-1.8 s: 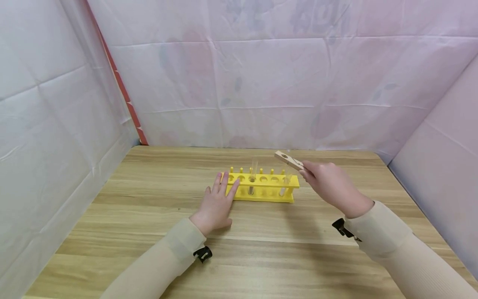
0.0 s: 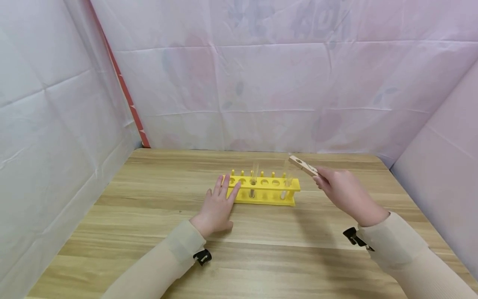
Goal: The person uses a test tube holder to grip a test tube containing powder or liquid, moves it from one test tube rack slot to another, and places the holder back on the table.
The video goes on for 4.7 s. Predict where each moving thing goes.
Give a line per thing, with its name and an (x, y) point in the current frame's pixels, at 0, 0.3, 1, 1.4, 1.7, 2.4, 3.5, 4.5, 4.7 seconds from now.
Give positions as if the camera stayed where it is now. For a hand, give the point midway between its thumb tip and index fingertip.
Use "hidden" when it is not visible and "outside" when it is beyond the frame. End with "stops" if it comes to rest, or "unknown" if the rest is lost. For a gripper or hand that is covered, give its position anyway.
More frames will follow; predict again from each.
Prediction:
wooden test tube holder: (306, 167) (309, 168) (313, 170) (314, 171) (315, 172) (319, 176) (323, 178) (326, 186) (327, 185)
right hand: (325, 179) (328, 183) (334, 187) (334, 188) (335, 189) (337, 191) (343, 195) (346, 202) (347, 203)

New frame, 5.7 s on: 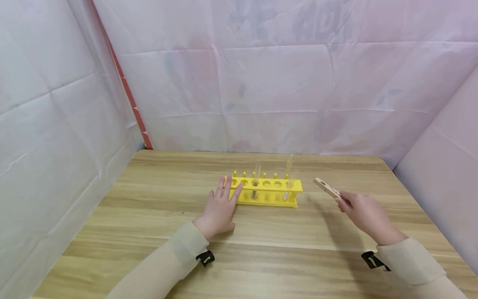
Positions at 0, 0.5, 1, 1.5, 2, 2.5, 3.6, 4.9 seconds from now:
wooden test tube holder: (329, 189) (329, 192) (329, 195) (329, 199) (326, 200) (327, 202) (327, 207) (324, 209)
right hand: (349, 206) (351, 209) (350, 210) (348, 213) (346, 215) (347, 217) (347, 222) (343, 226)

